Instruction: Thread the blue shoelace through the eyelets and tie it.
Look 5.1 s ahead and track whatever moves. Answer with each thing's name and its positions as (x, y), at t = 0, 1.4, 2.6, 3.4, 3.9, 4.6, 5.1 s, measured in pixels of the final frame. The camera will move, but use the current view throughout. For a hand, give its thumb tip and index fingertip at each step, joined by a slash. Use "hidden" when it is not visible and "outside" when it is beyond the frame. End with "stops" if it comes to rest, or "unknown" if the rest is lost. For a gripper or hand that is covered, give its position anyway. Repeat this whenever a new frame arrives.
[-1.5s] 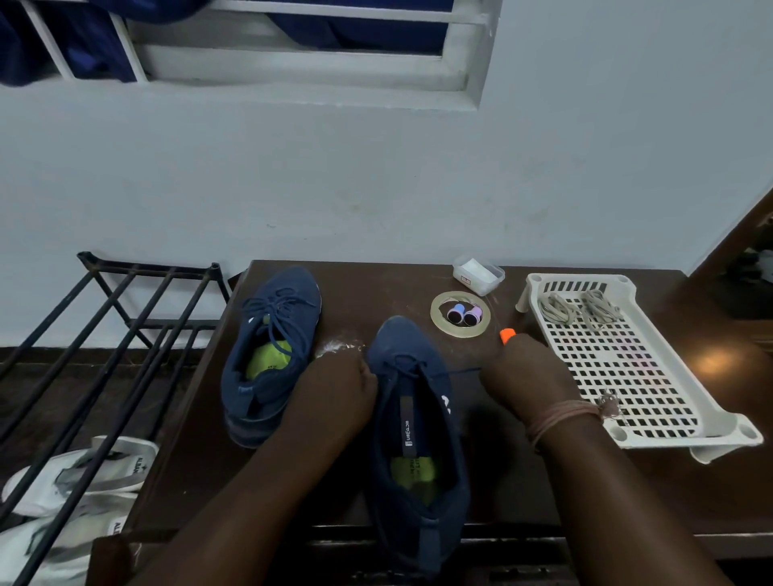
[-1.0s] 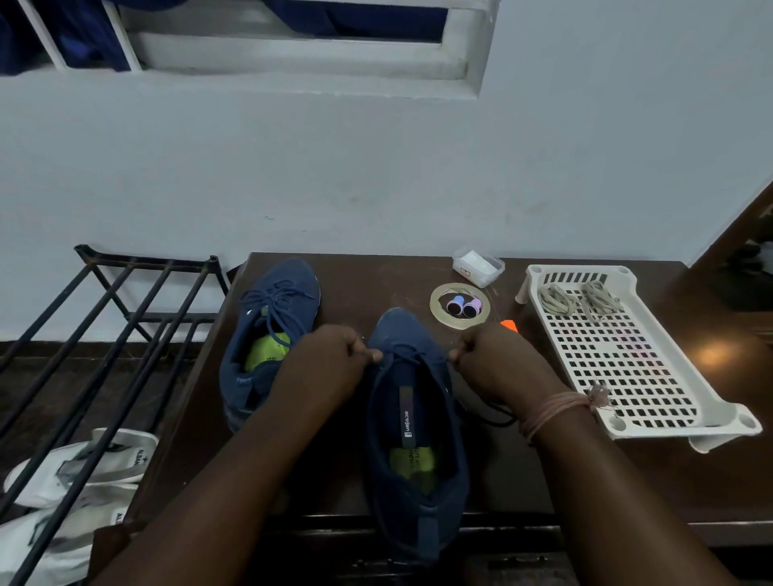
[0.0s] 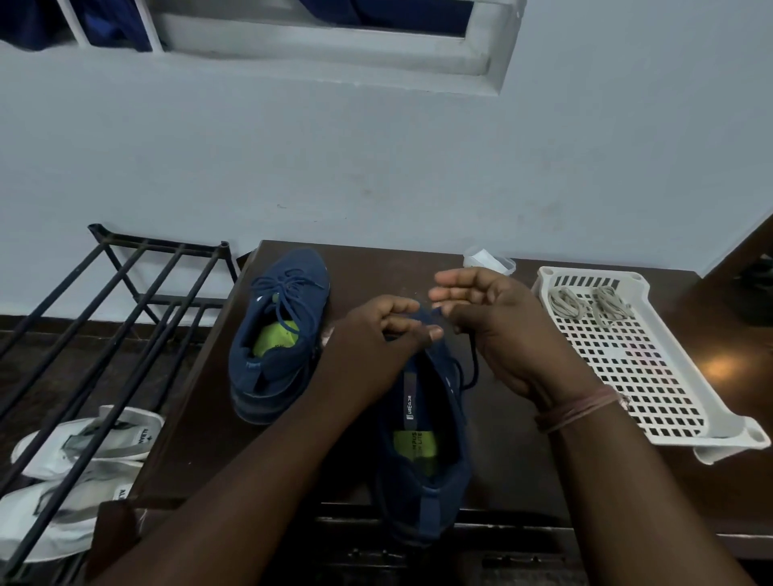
navy blue sneaker: (420, 429) (420, 429) (405, 413) (419, 405) (419, 406) (414, 405) (414, 410)
blue shoelace: (453, 332) (409, 343) (388, 341) (371, 314) (402, 337) (398, 339) (387, 296)
left hand: (435, 331)/(420, 312) (390, 358)/(384, 362) (377, 331)/(385, 346) (333, 247)/(346, 294) (385, 326)/(358, 328) (378, 325)/(359, 326) (359, 223)/(382, 251)
right hand: (449, 314)/(440, 285) (462, 306)/(452, 291) (404, 336)/(394, 332) (423, 347)/(457, 316) (438, 344)/(461, 312) (440, 346)/(439, 328) (394, 287)/(390, 294)

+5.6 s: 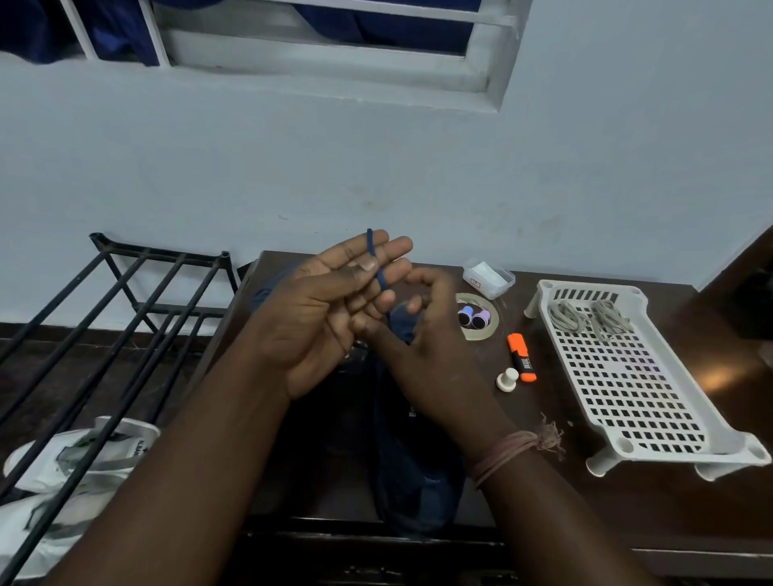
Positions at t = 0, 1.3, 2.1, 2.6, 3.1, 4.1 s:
navy blue sneaker: (413, 425) (423, 421) (430, 420) (425, 418) (421, 415) (418, 416)
blue shoelace: (378, 272) (424, 354) (440, 364) (425, 348) (414, 352) (417, 351)
left hand: (376, 267)/(391, 241) (413, 335)/(413, 346) (429, 348)/(423, 362) (423, 347)/(423, 334) (386, 354)/(384, 368) (395, 356)/(386, 350)
right hand: (360, 318)/(394, 295) (424, 366)/(438, 374) (454, 370)/(449, 373) (459, 347)/(451, 352) (445, 358)/(451, 376) (444, 359)/(470, 386)

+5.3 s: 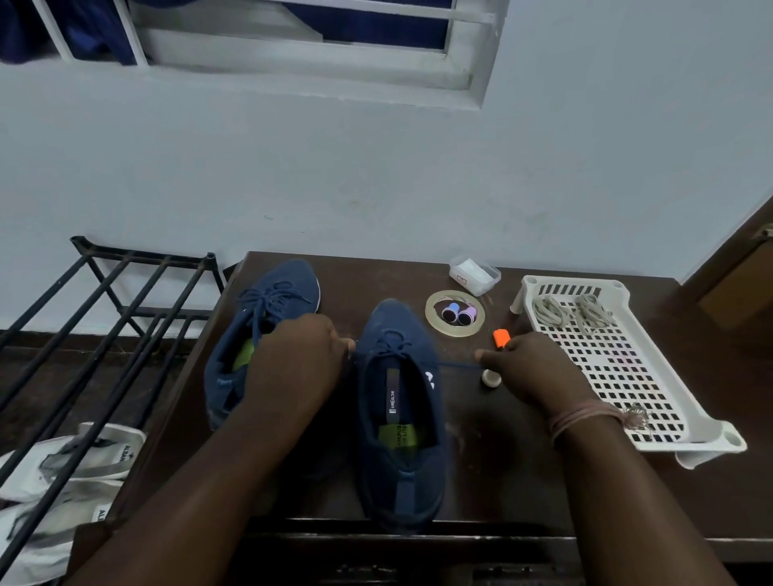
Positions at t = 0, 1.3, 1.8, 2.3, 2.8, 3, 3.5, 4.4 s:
navy blue sneaker: (400, 413) (414, 418) (406, 432) (404, 413) (411, 418) (416, 420) (413, 416) (412, 441)
blue shoelace: (405, 353) (381, 343) (372, 354) (378, 342) (385, 345) (389, 347) (378, 353) (422, 353)
left hand: (344, 334)/(327, 353) (381, 365)/(396, 359) unknown
right hand: (477, 352)/(498, 365) (413, 350)/(394, 360) (392, 346)/(384, 363) (418, 350)/(416, 362) (420, 363)/(421, 368) (424, 364)/(421, 373) (404, 350)/(391, 342) (426, 310)/(420, 321)

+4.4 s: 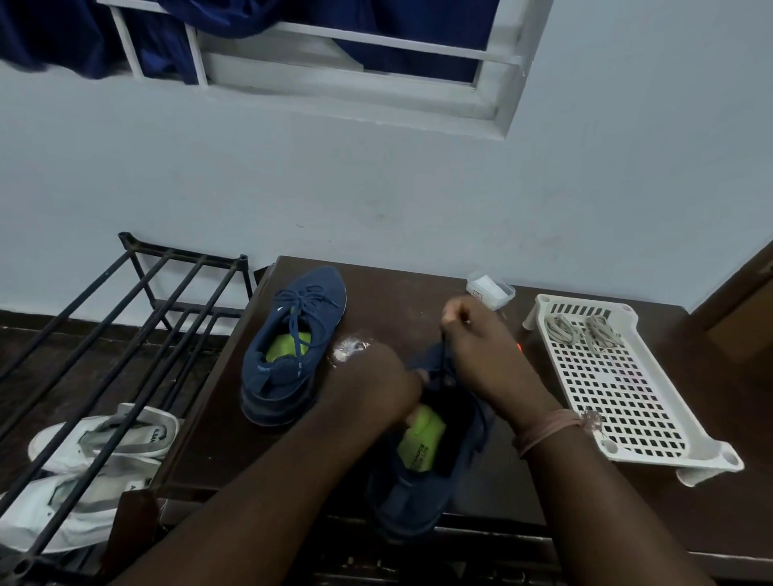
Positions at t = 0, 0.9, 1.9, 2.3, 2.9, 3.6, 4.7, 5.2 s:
navy blue sneaker: (430, 437) (419, 431) (419, 430) (426, 425) stops
blue shoelace: (444, 356) (404, 367) (406, 361) (395, 365) (374, 327) (416, 358) (411, 356) (421, 353)
left hand: (425, 371)/(406, 400) (374, 366)/(378, 369) (401, 376)/(408, 378) (359, 307)/(373, 321) (319, 250)/(326, 260) (386, 369)/(377, 378) (374, 305)/(372, 317) (414, 331)/(416, 346)
right hand: (450, 318)/(445, 327) (426, 364)/(428, 380) (421, 365)/(416, 354) (455, 394)/(454, 396) (452, 380)/(451, 384) (445, 374)/(443, 374) (455, 343)/(451, 364) (416, 414)/(431, 382)

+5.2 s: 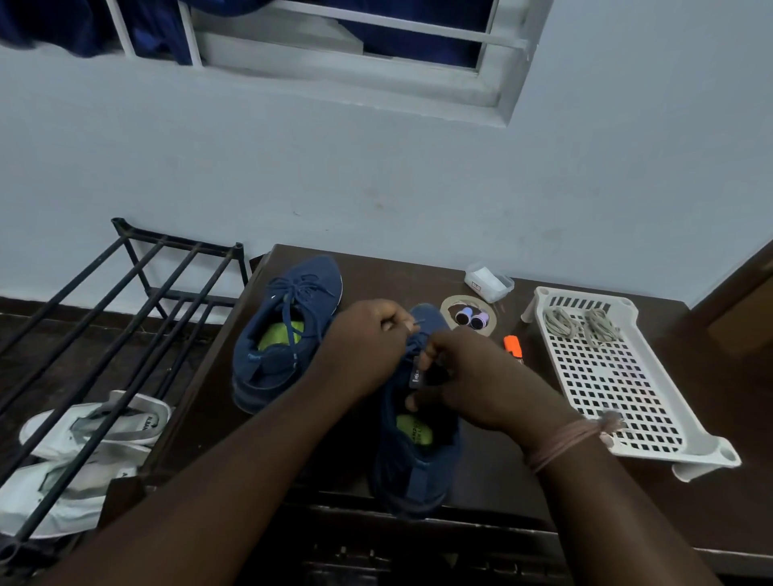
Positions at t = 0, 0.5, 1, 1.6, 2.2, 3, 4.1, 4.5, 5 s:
left hand: (409, 321)/(411, 336) (413, 356)/(399, 365) (414, 362)/(407, 362) (418, 369)/(420, 365) (408, 371)/(412, 383) (434, 368)/(426, 389) (404, 377)/(427, 369) (401, 354)/(403, 366) (425, 354)/(425, 371)
right hand: (410, 405)/(426, 373) (439, 384)/(447, 390) (439, 387)/(449, 390) (445, 363)/(455, 375) (442, 369)/(447, 380) (446, 363)/(437, 366) (449, 368)/(439, 370) (449, 371)/(429, 370) (427, 367)/(432, 369)

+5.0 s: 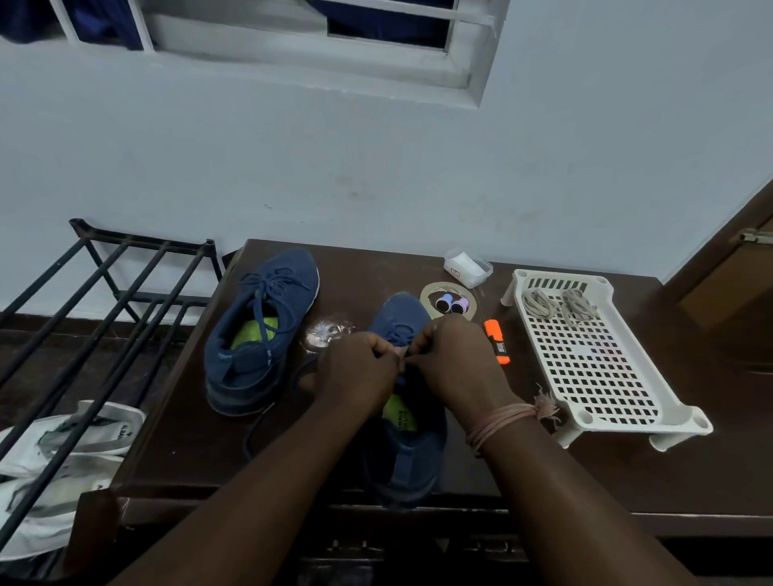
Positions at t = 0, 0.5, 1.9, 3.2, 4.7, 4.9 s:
blue shoelace: (401, 337) (400, 336) (395, 337) (488, 305) (426, 346) (436, 358)
left hand: (404, 343)/(404, 360) (395, 344)/(399, 362) (392, 353)/(402, 362) (378, 352)/(359, 349) (410, 338)/(403, 357) (415, 349)/(406, 362)
right hand: (406, 356)/(411, 358) (415, 354)/(415, 359) (403, 345)/(396, 349) (605, 239)/(599, 270) (442, 344)/(441, 347) (453, 366)/(441, 370)

